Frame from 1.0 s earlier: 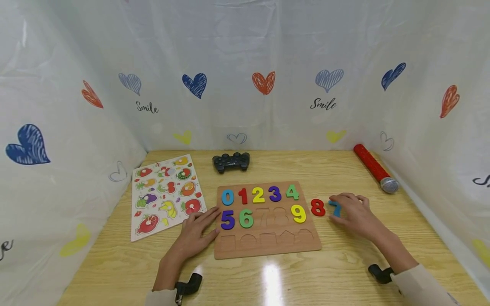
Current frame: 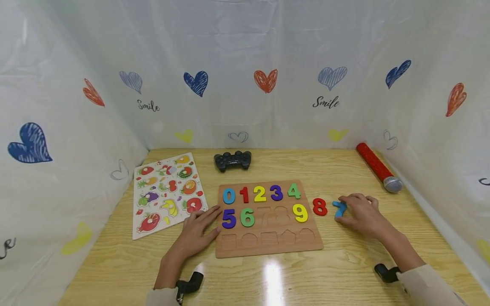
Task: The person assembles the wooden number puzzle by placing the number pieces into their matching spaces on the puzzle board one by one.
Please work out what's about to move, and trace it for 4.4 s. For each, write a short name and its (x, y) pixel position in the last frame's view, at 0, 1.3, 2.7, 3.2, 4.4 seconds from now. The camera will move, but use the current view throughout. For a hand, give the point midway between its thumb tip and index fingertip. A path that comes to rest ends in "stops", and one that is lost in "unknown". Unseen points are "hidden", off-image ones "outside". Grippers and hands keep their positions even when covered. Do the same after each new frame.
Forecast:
blue number 7 piece: (340, 208) (327, 206) (309, 208) (304, 208) (291, 211)
right hand: (337, 211) (325, 211) (306, 214) (301, 215) (287, 216)

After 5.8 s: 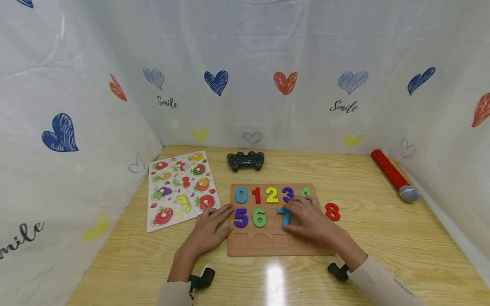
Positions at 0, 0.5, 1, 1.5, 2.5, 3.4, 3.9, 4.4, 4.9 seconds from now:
red number 8 piece: (332, 212) (332, 212) (332, 212) (332, 212) (332, 212) (333, 211) (328, 209) (316, 211) (307, 212)
right hand: (281, 221) (275, 220) (274, 219) (299, 215) (325, 213) (332, 213) (326, 213) (315, 214) (303, 216)

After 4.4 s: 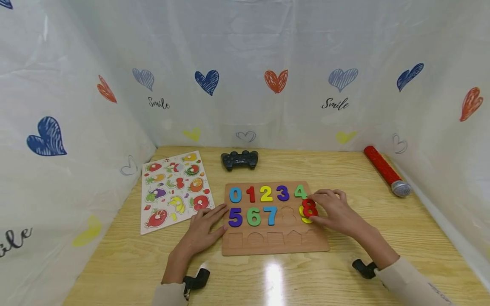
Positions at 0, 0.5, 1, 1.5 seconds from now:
red number 8 piece: (309, 208) (300, 210) (293, 213) (289, 214)
right hand: (308, 211) (297, 214) (291, 217) (288, 218)

